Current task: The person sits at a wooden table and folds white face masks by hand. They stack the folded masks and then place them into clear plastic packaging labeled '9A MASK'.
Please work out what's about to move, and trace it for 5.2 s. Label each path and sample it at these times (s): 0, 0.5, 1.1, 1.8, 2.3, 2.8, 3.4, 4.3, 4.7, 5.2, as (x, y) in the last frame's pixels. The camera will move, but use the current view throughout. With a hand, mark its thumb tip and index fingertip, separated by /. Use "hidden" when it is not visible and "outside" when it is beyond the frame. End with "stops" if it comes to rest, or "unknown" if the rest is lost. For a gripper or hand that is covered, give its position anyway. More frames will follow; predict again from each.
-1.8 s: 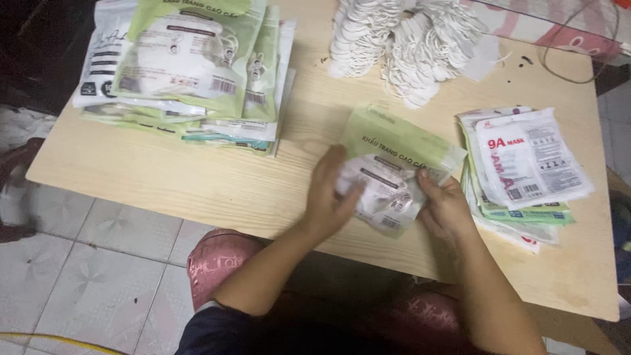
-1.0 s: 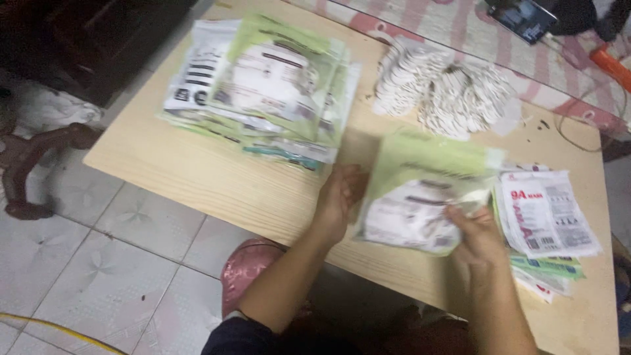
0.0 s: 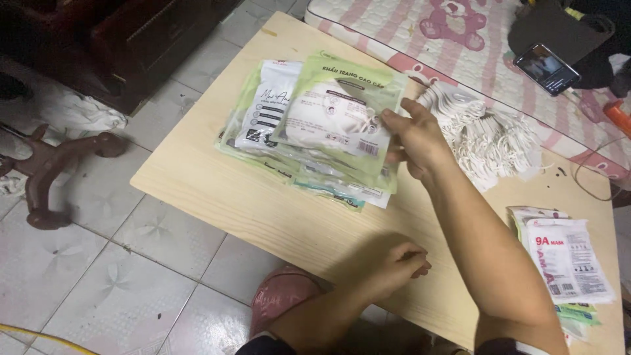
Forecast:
green mask package: (343, 113) (342, 100) stops
loose bunch of white masks: (511, 140) (511, 140) (511, 140) (516, 126) (554, 162) (485, 211) (491, 225) (502, 229) stops
left hand: (424, 256)/(427, 259) (427, 245)/(424, 238) (446, 235)/(444, 226) (447, 250)/(444, 247) (457, 253)/(456, 244) (435, 233)/(430, 224) (499, 223)/(458, 216) (509, 255)/(516, 195) (503, 233)/(538, 201) (484, 242)/(488, 221)
right hand: (385, 112)/(404, 102) (525, 181)/(539, 162) (541, 126)/(574, 105) (514, 136)/(522, 112) (550, 187)/(573, 153) (466, 248)/(480, 207) (481, 210)/(490, 193) (487, 245)/(515, 213) (482, 236)/(493, 220) (484, 229)/(503, 214)

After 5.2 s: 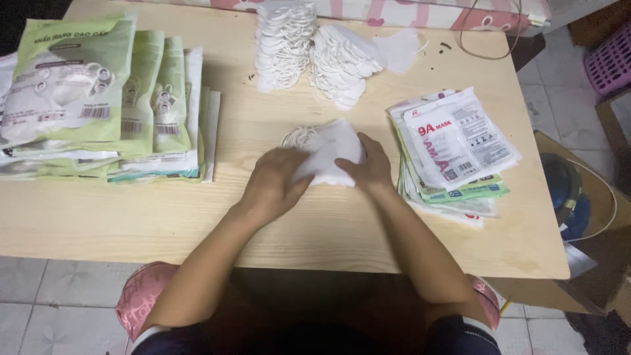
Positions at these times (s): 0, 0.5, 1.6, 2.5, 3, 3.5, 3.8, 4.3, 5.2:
loose bunch of white masks: (323, 153) (301, 148) (303, 167) (296, 138) stops
neat stack of folded white masks: hidden hidden hidden (318, 191) (313, 187) (302, 198) (286, 209) (277, 200) (310, 227)
white face mask: hidden hidden hidden hidden hidden hidden (325, 176) (346, 177) (316, 229)
left hand: (309, 179)/(308, 154) (295, 189)/(295, 173) (278, 177)/(280, 169) (292, 176)/(298, 170) (287, 171)/(290, 161) (291, 195)/(300, 188) (282, 189)/(292, 180) (269, 180)/(280, 177) (297, 203)/(312, 196)
right hand: (335, 160)/(360, 135) (334, 148)/(348, 128) (306, 170)/(313, 141) (339, 178)/(350, 160) (340, 176)/(343, 173) (328, 189)/(333, 181) (325, 181)/(339, 157) (375, 160)/(375, 155) (321, 203)/(320, 197)

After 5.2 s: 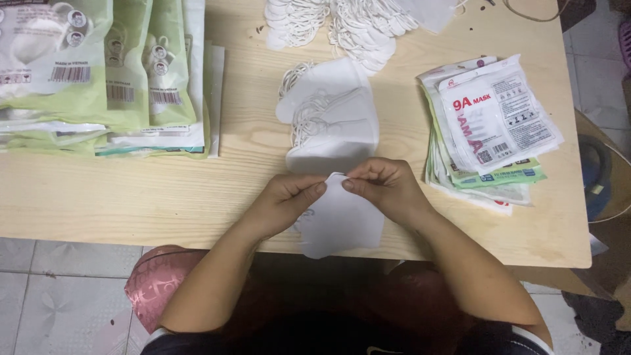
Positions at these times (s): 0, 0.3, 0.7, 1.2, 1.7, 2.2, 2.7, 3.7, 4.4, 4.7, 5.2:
neat stack of folded white masks: (333, 213) (331, 215) (307, 186) (306, 187) (308, 191) (305, 191) (305, 191) (325, 208) (315, 201) stops
white face mask: (335, 148) (335, 148) (335, 148) (341, 151) (339, 153) (353, 142) (364, 223) (330, 212) hidden hidden hidden
left hand: (321, 186)/(338, 178) (325, 188)/(336, 172) (289, 163)/(297, 151) (289, 165)/(296, 158) (292, 166)/(298, 158) (291, 167)/(298, 158) (292, 169)/(301, 159) (317, 179)/(326, 171) (305, 172)/(310, 162) stops
right hand: (346, 185)/(344, 178) (344, 184)/(344, 178) (368, 142)/(382, 128) (362, 145)/(368, 134) (365, 144)/(371, 129) (386, 128)/(391, 120) (369, 190)/(374, 173) (334, 178)/(336, 170) (366, 136)/(378, 119) (364, 133)/(374, 111) (375, 118)/(378, 111)

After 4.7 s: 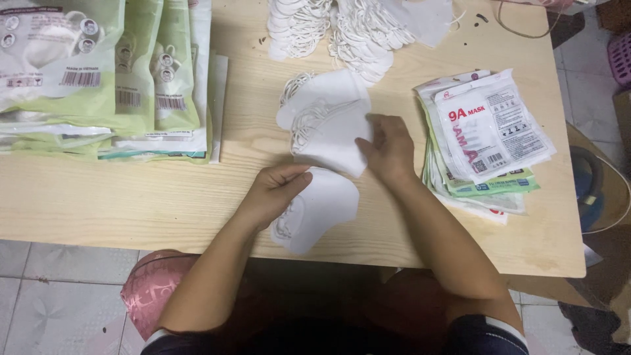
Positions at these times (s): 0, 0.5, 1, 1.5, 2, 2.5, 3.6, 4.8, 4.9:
white face mask: (335, 142) (341, 138) (343, 217) (335, 216) hidden hidden hidden hidden hidden
white face mask: hidden hidden (335, 137) (335, 137) (335, 137) (332, 142) (335, 212) hidden hidden
left hand: (306, 179)/(311, 169) (306, 176)/(311, 167) (309, 174)/(317, 167) (317, 179)/(326, 172) (312, 174)/(316, 167) (311, 175)/(316, 168) (311, 176)/(319, 172) (310, 174)/(314, 165) (311, 175)/(315, 165)
right hand: (363, 140)/(373, 119) (374, 126)/(376, 118) (344, 186)/(342, 185) (336, 187)/(336, 190) (357, 132)/(365, 119) (362, 139)/(374, 120) (336, 176)/(338, 168) (358, 140)/(371, 124) (362, 136)/(372, 126)

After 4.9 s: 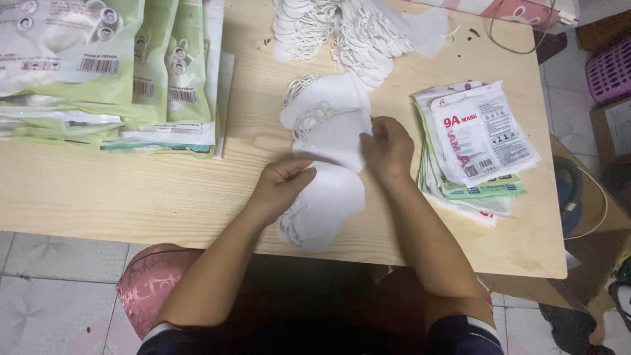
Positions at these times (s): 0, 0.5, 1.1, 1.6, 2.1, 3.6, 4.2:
neat stack of folded white masks: (320, 204) (320, 203) (307, 204) (323, 210) stops
white face mask: (335, 140) (371, 133) (352, 238) (340, 215) (332, 208) hidden hidden
right hand: (364, 137)/(374, 128) (422, 122)/(426, 117) (350, 191)/(347, 185) (342, 179)/(342, 173) (356, 154)/(356, 151) (367, 135)/(377, 125) (355, 146)/(365, 130)

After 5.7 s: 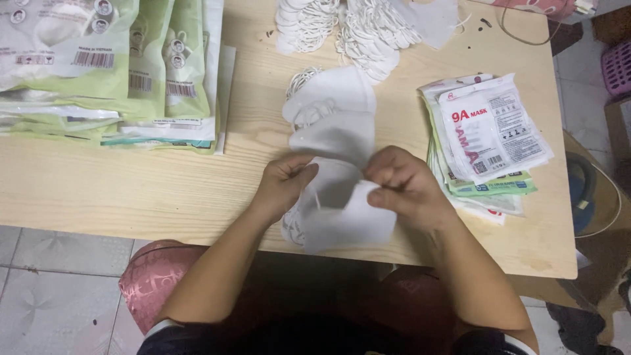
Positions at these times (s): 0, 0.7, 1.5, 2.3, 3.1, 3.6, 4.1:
neat stack of folded white masks: (315, 195) (320, 205) (315, 209) (326, 212) (323, 203) stops
white face mask: (351, 217) (332, 208) (321, 211) (333, 213) hidden hidden hidden
left hand: (316, 166)/(322, 159) (318, 169)/(325, 162) (319, 171)/(327, 159) (324, 177)/(330, 166) (312, 174)/(314, 158) stops
right hand: (368, 194)/(370, 169) (337, 180)/(338, 170) (328, 179)/(323, 163) (338, 187)/(337, 176) (357, 148)/(369, 127) (354, 151)/(376, 120) (358, 148)/(372, 122)

